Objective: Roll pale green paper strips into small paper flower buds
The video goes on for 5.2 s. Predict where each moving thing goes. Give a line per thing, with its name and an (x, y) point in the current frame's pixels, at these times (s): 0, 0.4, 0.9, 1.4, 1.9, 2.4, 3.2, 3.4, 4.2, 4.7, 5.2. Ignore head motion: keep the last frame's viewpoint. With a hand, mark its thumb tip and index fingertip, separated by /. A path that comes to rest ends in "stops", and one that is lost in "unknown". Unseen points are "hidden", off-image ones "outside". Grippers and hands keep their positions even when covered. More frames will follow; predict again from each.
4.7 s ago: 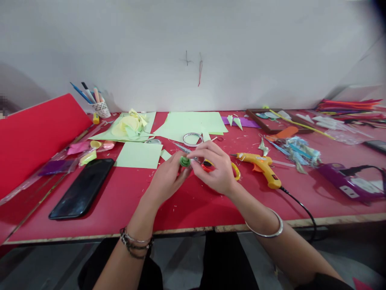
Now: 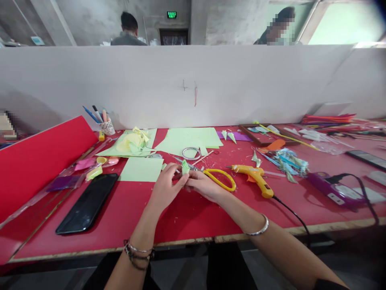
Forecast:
pale green rolled paper flower bud: (185, 168) (181, 166) (180, 164) (184, 170) (189, 165) (181, 168) (184, 168) (182, 168) (178, 173) (183, 174) (199, 181)
left hand: (187, 174)/(185, 172) (183, 171)/(182, 169) (183, 169)/(181, 167) (187, 176)/(186, 176) (189, 171)/(191, 167) (183, 174)/(177, 171) (185, 174)/(182, 170) (184, 174)/(184, 174) (176, 181)/(177, 185) (186, 182)/(189, 182) (202, 186)/(204, 182)
right hand: (182, 183)/(180, 184) (182, 182)/(180, 182) (189, 171)/(185, 165) (188, 170)/(185, 166) (188, 168)/(187, 167) (211, 190)/(207, 179) (262, 223)/(254, 218) (261, 223)/(255, 221) (261, 223)/(256, 223) (260, 222)/(256, 223) (234, 197)/(232, 189)

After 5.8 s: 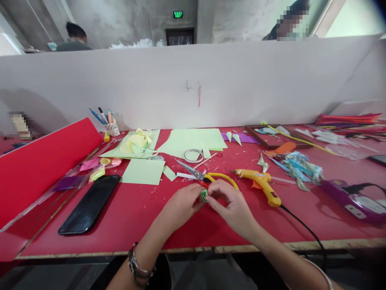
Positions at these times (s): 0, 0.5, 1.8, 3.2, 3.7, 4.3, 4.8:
pale green rolled paper flower bud: (204, 196) (205, 201) (214, 199) (197, 212) (199, 216) (196, 220) (198, 206)
left hand: (207, 200)/(207, 197) (208, 210)/(207, 207) (219, 203)/(216, 207) (205, 216)/(200, 215) (200, 218)/(208, 220) (200, 207)/(197, 224) (198, 213)/(197, 206)
right hand: (208, 196)/(209, 197) (211, 201)/(210, 203) (222, 202)/(220, 206) (206, 211)/(203, 209) (209, 216)/(202, 212) (207, 219)/(200, 222) (207, 206)/(204, 206)

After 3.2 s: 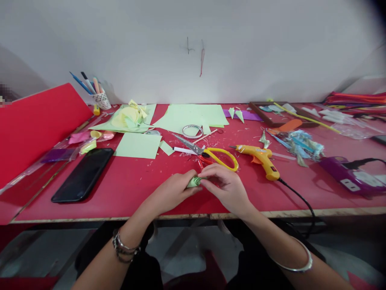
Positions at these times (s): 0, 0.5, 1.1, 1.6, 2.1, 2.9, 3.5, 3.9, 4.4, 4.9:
pale green rolled paper flower bud: (194, 183) (195, 185) (191, 190) (195, 177) (192, 183) (186, 192) (192, 188) (193, 183) (197, 185) (191, 176)
left hand: (201, 186)/(196, 186) (196, 187)/(204, 190) (197, 177)/(192, 193) (194, 183)/(193, 178) (190, 187)/(187, 189) (190, 198)/(185, 204) (196, 196)/(193, 195) (194, 188)/(194, 183) (197, 189)/(197, 186) (195, 180)/(199, 174)
right hand: (203, 181)/(199, 178) (206, 185)/(199, 181) (203, 188)/(196, 191) (204, 177)/(201, 177) (202, 183)/(195, 185) (199, 196)/(191, 195) (200, 188)/(194, 190) (200, 189)/(198, 172) (199, 188)/(194, 181) (198, 186)/(196, 168)

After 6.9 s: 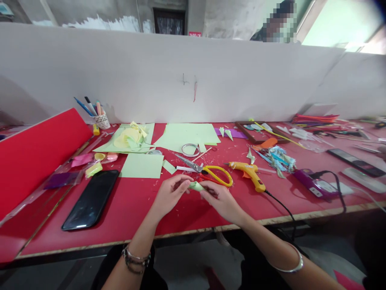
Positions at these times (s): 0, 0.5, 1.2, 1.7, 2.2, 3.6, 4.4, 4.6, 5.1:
pale green rolled paper flower bud: (196, 187) (200, 191) (199, 194) (200, 196) (199, 195) (199, 194) (200, 196) (201, 192) (205, 191)
left hand: (191, 182)/(194, 184) (195, 187)/(195, 191) (196, 196)/(195, 198) (196, 193)/(194, 197) (197, 194)/(196, 196) (198, 193)/(196, 197) (200, 191)/(196, 196) (201, 194)/(200, 191) (203, 192)/(205, 188)
right hand: (200, 192)/(195, 188) (201, 195)/(196, 189) (199, 198)/(195, 195) (197, 199)/(195, 194) (197, 199)/(195, 196) (197, 198)/(196, 197) (198, 200)/(197, 198) (203, 196)/(198, 194) (205, 196)/(201, 186)

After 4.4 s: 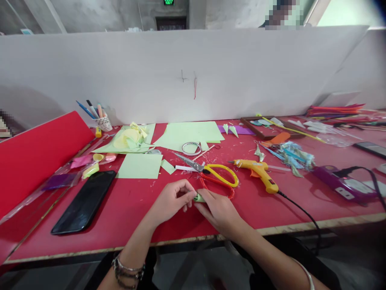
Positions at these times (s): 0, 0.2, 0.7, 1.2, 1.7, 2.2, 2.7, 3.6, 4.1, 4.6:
pale green rolled paper flower bud: (198, 198) (200, 193) (203, 192) (204, 194) (204, 192) (207, 198) (206, 197) (204, 200) (200, 203) (201, 206)
left hand: (197, 192)/(193, 198) (199, 195)/(198, 191) (201, 193)/(204, 188) (204, 199)/(207, 191) (206, 198)/(206, 191) (208, 203)/(208, 199) (211, 204)/(209, 206) (204, 201)/(199, 206) (202, 205)/(199, 209) (207, 205)/(195, 209)
right hand: (196, 203)/(196, 201) (201, 198)/(196, 195) (204, 197)/(199, 187) (206, 197)/(206, 189) (208, 193)/(206, 194) (212, 201)/(212, 202) (213, 199)/(213, 201) (210, 200)/(208, 196) (209, 206)/(205, 202) (208, 210)/(205, 205)

